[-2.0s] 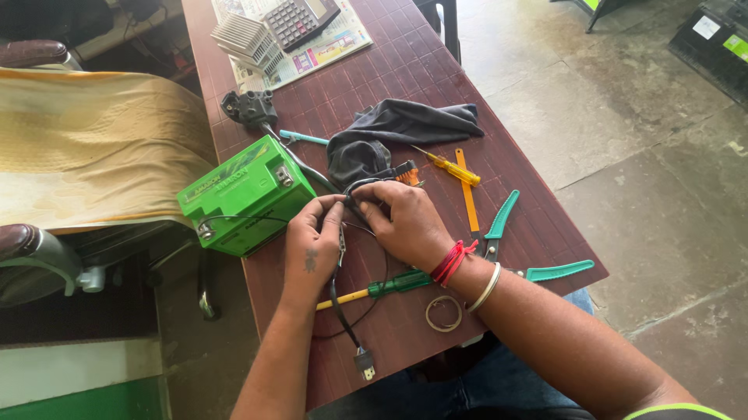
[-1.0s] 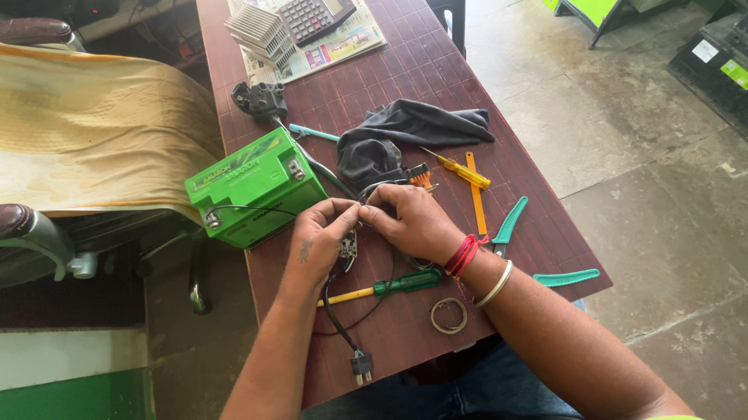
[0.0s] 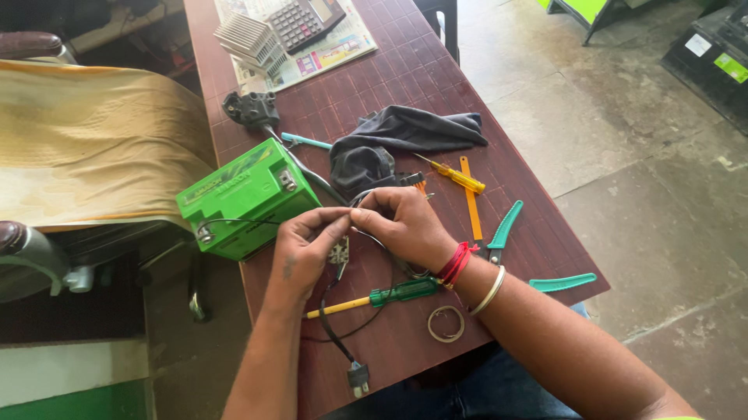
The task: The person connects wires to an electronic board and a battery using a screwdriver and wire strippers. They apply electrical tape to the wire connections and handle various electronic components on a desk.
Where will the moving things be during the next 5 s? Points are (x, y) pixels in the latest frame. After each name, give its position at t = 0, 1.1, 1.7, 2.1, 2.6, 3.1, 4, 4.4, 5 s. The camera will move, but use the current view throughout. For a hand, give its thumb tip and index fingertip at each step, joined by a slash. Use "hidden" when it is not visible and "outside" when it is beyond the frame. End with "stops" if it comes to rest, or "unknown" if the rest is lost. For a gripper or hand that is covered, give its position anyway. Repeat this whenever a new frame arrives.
circuit board wired to a black plug and copper LED bulb: (339, 249) (338, 246) (334, 227) (332, 235) (327, 230) (342, 252) (344, 254) (342, 253) (348, 254)
left hand: (345, 221)/(352, 212) (341, 202)/(350, 203) (351, 208)/(345, 200) (348, 221)/(347, 209) (346, 210)/(340, 198) (349, 211)/(349, 216) (348, 212)/(352, 217) (352, 222)/(340, 215) (339, 217)/(350, 213)
right hand: (356, 215)/(359, 221) (365, 213)/(351, 196) (368, 214)/(352, 193) (370, 211)/(348, 184) (374, 206)/(350, 185) (365, 208)/(347, 189) (362, 212)/(348, 198) (362, 211)/(349, 196) (371, 214)/(347, 194)

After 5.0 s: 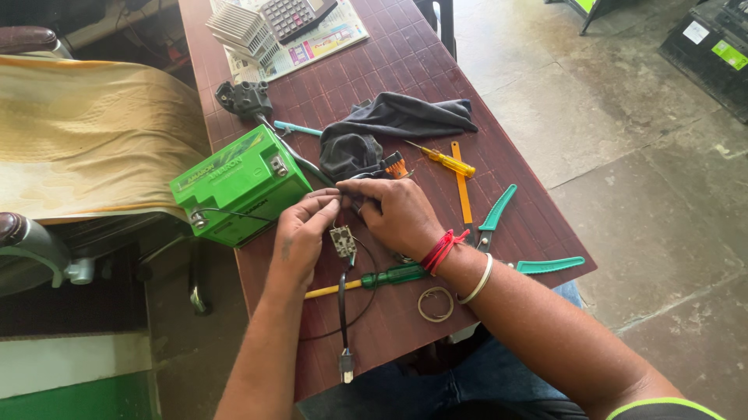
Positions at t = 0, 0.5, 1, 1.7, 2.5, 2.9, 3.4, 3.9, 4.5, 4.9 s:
circuit board wired to a black plug and copper LED bulb: (342, 241) (335, 244) (324, 249) (323, 244) (327, 222) (325, 219) (316, 215) (328, 209) (325, 208) (315, 215)
left hand: (333, 205)/(344, 202) (333, 199)/(336, 193) (334, 200)/(341, 194) (326, 206)/(343, 199) (349, 219)/(338, 200) (342, 221)/(331, 200) (330, 207)/(329, 193) (325, 197)/(339, 202) (324, 205)/(337, 195) (329, 210)/(328, 195)
right hand: (364, 201)/(341, 182) (362, 202)/(338, 181) (358, 195)/(341, 177) (357, 200)/(345, 192) (353, 204)/(344, 195) (354, 201)/(346, 193) (346, 198)/(341, 188) (348, 196)/(344, 188) (346, 194)/(328, 192) (350, 189)/(335, 188)

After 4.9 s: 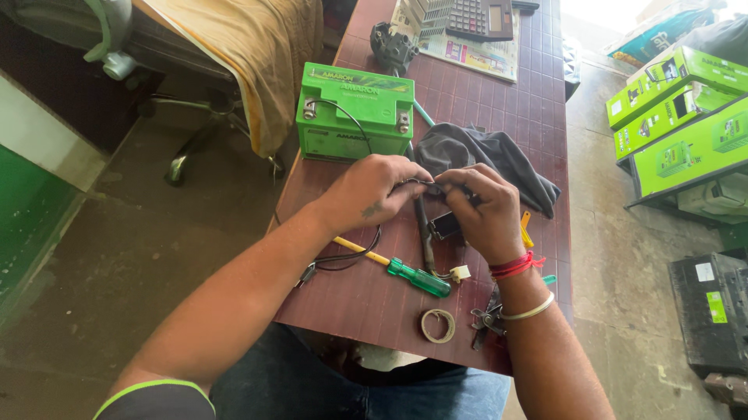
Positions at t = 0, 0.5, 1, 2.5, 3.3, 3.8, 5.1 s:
circuit board wired to a black plug and copper LED bulb: (408, 183) (397, 195) (403, 183) (398, 195) (393, 202) (391, 202) (420, 205)
left hand: (423, 189)/(432, 177) (410, 186)/(420, 196) (423, 191)/(430, 189) (425, 170)/(424, 197) (423, 188)/(420, 206) (422, 179)/(427, 198) (432, 196)/(434, 214)
right hand: (452, 187)/(442, 176) (444, 187)/(434, 173) (437, 188)/(437, 178) (439, 182)/(437, 175) (438, 194)/(439, 183) (441, 186)/(439, 183) (450, 194)/(447, 193)

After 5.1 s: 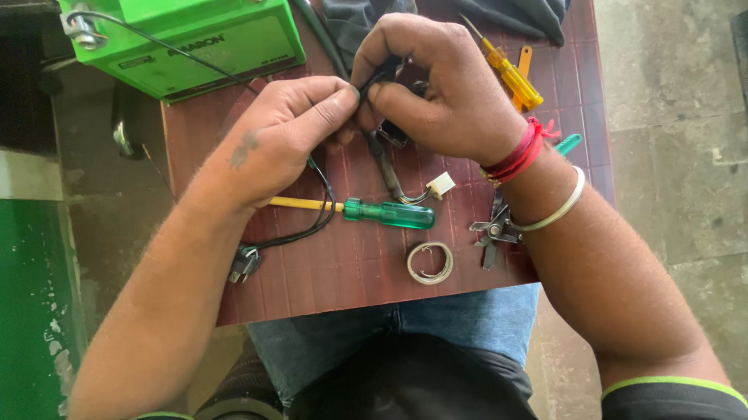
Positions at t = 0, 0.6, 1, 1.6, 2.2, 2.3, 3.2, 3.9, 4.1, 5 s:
circuit board wired to a black plug and copper LED bulb: (339, 123) (338, 126) (320, 136) (324, 126) (333, 145) (325, 133) (309, 120) (306, 149) (307, 149) (303, 143)
left hand: (353, 99)/(371, 125) (381, 112)/(389, 106) (335, 88)/(351, 106) (334, 102)/(361, 100) (362, 106)/(383, 99) (354, 102)/(380, 96) (331, 86)/(360, 67) (343, 107)/(370, 121) stops
right hand: (377, 86)/(371, 86) (399, 82)/(384, 87) (385, 90)/(363, 76) (374, 86)/(374, 75) (377, 80)/(383, 72) (377, 77)/(382, 70) (379, 64)/(370, 50) (367, 88)/(355, 81) (365, 97)/(344, 86) (370, 101)/(355, 83)

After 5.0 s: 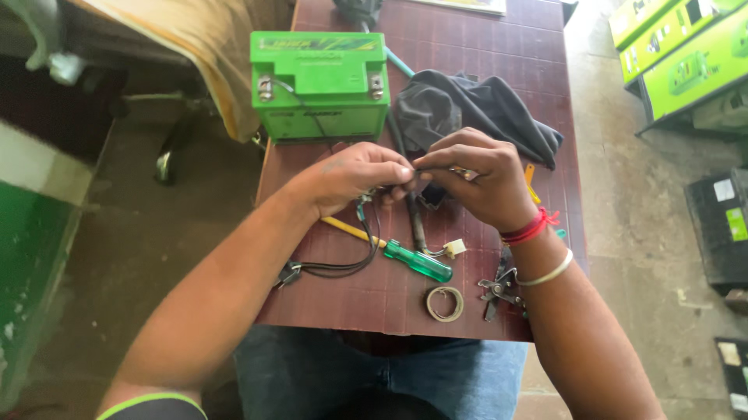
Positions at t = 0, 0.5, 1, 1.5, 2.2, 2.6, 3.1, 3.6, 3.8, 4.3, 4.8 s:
circuit board wired to a black plug and copper LED bulb: (374, 191) (411, 187) (442, 182) (448, 191) (414, 404) outside outside outside outside outside outside
left hand: (407, 174)/(417, 188) (422, 183)/(419, 198) (464, 185)/(439, 196) (459, 194)/(427, 211) outside/(410, 402) outside outside outside outside outside outside/(368, 419)
right hand: (426, 173)/(421, 161) (466, 180)/(453, 154) (482, 353)/(486, 343) (535, 304)/(532, 286) (487, 402)/(462, 376) outside outside outside outside outside outside/(382, 414)

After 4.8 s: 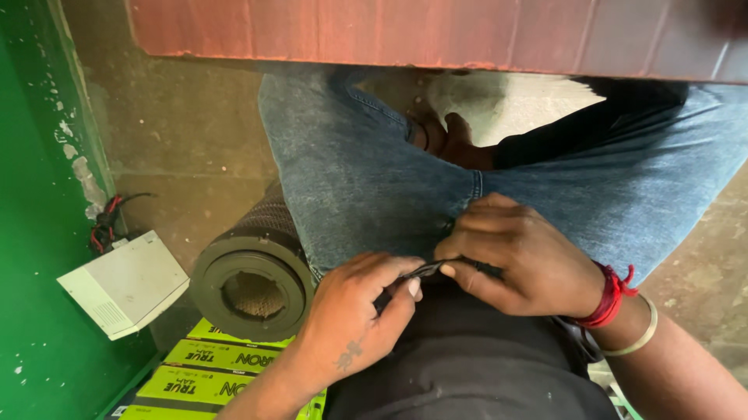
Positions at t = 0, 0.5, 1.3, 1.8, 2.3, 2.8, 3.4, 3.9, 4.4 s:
circuit board wired to a black plug and copper LED bulb: (397, 283) (388, 278) (384, 275) (382, 270) (383, 268) (388, 275) (383, 276) (382, 303) (374, 313)
left hand: (415, 286)/(420, 263) (416, 273)/(415, 256) (413, 258)/(407, 250) (408, 263)/(406, 254) (407, 267)/(405, 263) (416, 265)/(407, 255) (415, 270)/(409, 254) (412, 277)/(416, 306) (412, 289)/(416, 308)
right hand: (448, 273)/(445, 258) (439, 262)/(437, 252) (435, 262)/(433, 252) (432, 265)/(422, 248) (429, 266)/(427, 256) (434, 256)/(436, 247) (436, 267)/(433, 262) (438, 288)/(433, 280) (429, 284)/(419, 261)

